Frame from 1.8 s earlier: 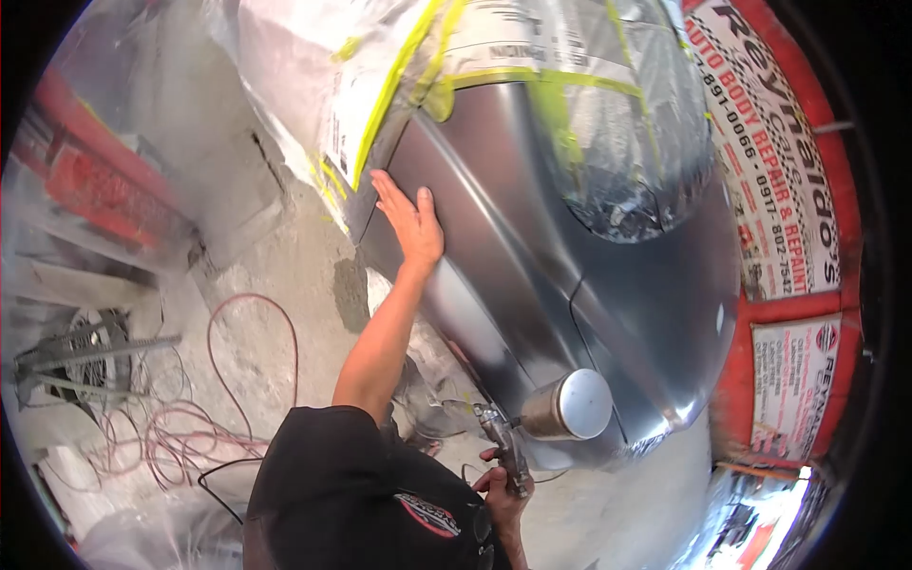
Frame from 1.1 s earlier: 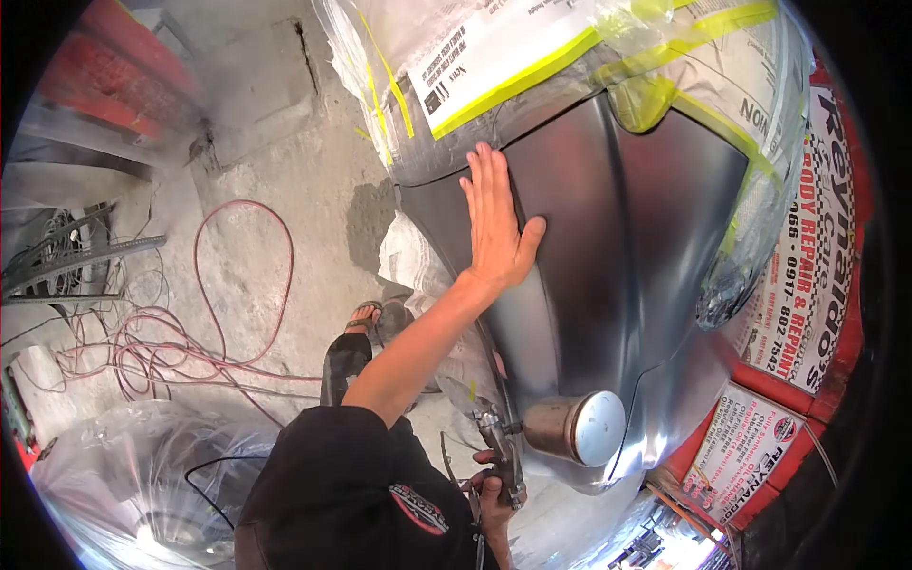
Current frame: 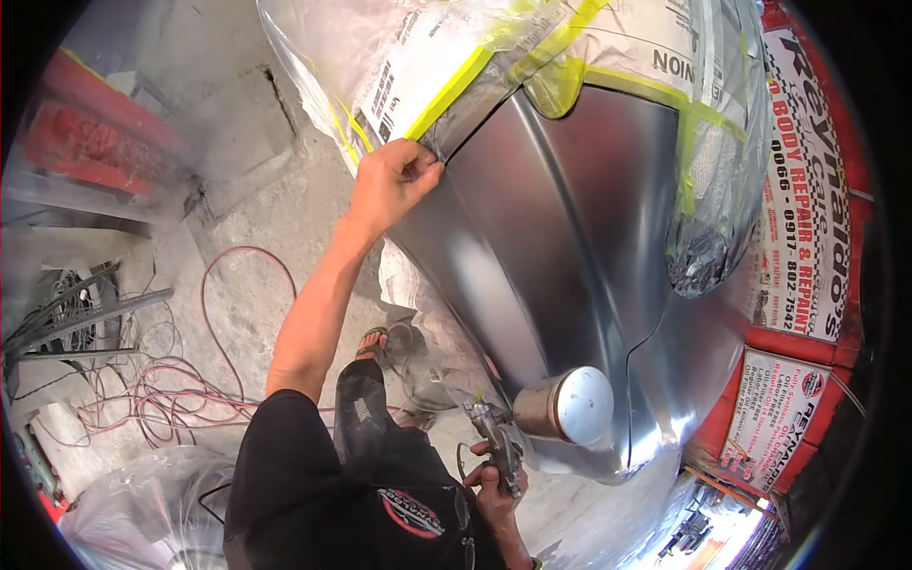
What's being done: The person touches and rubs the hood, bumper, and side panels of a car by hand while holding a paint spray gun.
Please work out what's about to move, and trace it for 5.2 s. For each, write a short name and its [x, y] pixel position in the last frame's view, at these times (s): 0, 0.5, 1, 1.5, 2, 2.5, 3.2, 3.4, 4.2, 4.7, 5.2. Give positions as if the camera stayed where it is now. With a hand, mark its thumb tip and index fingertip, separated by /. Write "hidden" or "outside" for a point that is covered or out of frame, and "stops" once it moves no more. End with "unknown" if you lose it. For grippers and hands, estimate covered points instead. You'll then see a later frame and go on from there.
metal paint spray gun with cup: [524, 416] [520, 412] [544, 413] [504, 396] [530, 421] [561, 496] [557, 469] [548, 461] [554, 537] [502, 558] [465, 567]
left hand: [436, 167]/[427, 166] [438, 176]/[428, 168] [498, 263]/[441, 221] [377, 208]/[391, 205] [401, 227]/[401, 228] [518, 382]/[481, 357] [548, 204]/[489, 146] [569, 194]/[547, 121] [565, 467]/[601, 463] [544, 487]/[560, 488] [533, 476]/[549, 487]
right hand: [488, 467]/[485, 446] [482, 460]/[478, 447] [495, 457]/[491, 444] [465, 439]/[468, 428] [492, 466]/[491, 450] [528, 529]/[522, 508] [522, 511]/[513, 490] [512, 505]/[516, 485] [527, 554]/[536, 546] [488, 568]/[490, 562] [449, 569]/[446, 562]

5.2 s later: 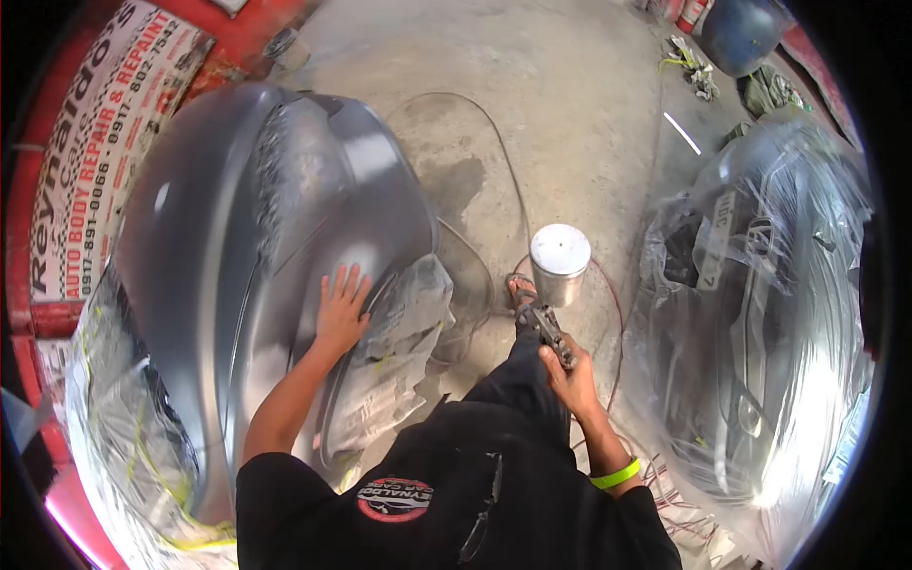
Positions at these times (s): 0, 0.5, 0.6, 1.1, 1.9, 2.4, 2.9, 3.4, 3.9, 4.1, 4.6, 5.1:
metal paint spray gun with cup: [551, 294] [513, 407] [525, 403] [490, 390] [394, 438] [362, 438] [357, 304] [351, 218] [382, 98] [396, 63] [422, 61] [386, 32]
left hand: [366, 317]/[366, 279] [349, 480]/[327, 459] [379, 491]/[356, 473] [388, 412]/[369, 387] [316, 459]/[285, 464] [299, 466]/[294, 480] [338, 372]/[308, 341] [345, 368]/[322, 335] [397, 288]/[372, 245] [404, 256]/[383, 213] [406, 207]/[398, 176] [376, 128]/[365, 111]
right hand: [542, 351]/[546, 339] [509, 456]/[508, 442] [518, 449]/[514, 442] [500, 439]/[500, 439] [435, 485]/[446, 476] [393, 479]/[395, 468] [374, 358]/[389, 367] [348, 260]/[366, 286] [383, 120]/[394, 147] [396, 79]/[408, 106] [427, 72]/[444, 95] [392, 36]/[402, 49]

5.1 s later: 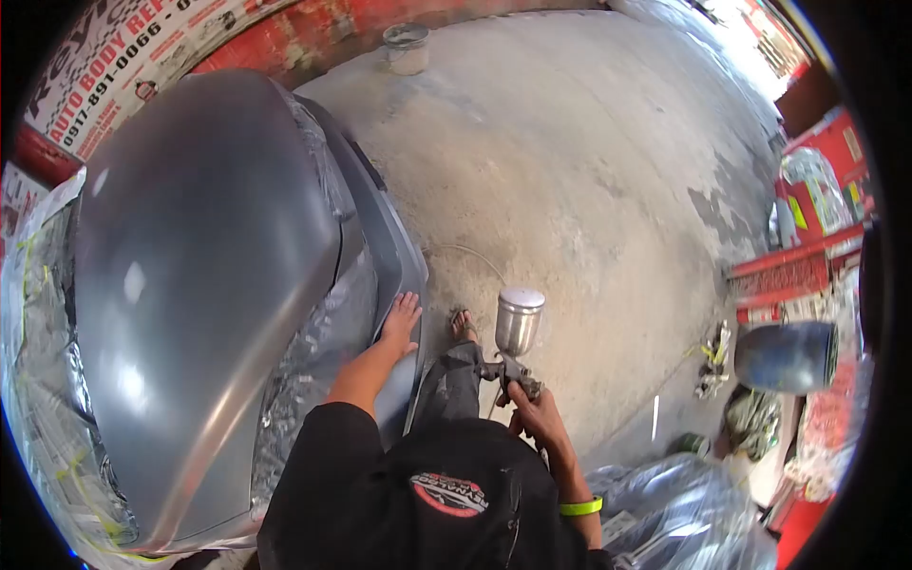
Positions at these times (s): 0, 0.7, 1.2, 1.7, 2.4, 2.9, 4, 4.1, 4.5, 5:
metal paint spray gun with cup: [513, 346] [504, 248] [521, 298] [506, 332] [545, 286] [496, 225] [597, 191] [627, 215] [698, 291] [716, 369]
left hand: [415, 346]/[418, 308] [422, 335]/[427, 304] [441, 465]/[432, 478] [348, 446]/[366, 454] [449, 270]/[409, 250] [401, 232]/[372, 215] [419, 257]/[408, 233] [447, 265]/[434, 246] [603, 255]/[586, 257] [636, 251]/[625, 247]
right hand: [511, 385]/[505, 401] [510, 270]/[509, 295] [536, 321]/[538, 343] [530, 354]/[523, 361] [557, 316]/[555, 336] [509, 249]/[508, 261] [586, 202]/[588, 206] [617, 226]/[616, 230] [684, 302]/[684, 301] [708, 357]/[701, 359]

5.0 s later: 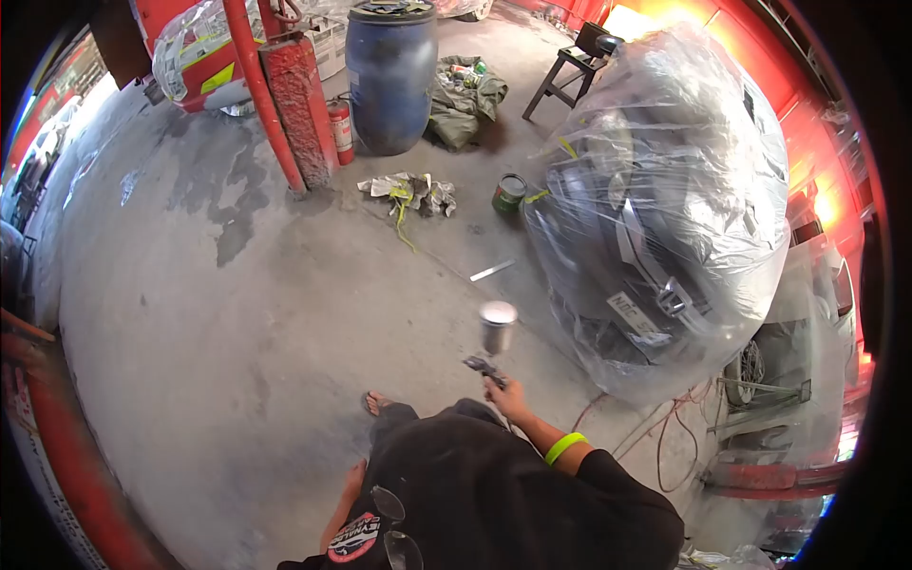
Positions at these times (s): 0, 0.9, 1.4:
metal paint spray gun with cup: [493, 349] [507, 249] [499, 224]
left hand: [367, 460]/[363, 463] [333, 263]/[332, 276] [342, 208]/[336, 222]
right hand: [486, 381]/[487, 387] [490, 259]/[491, 273] [482, 231]/[482, 242]

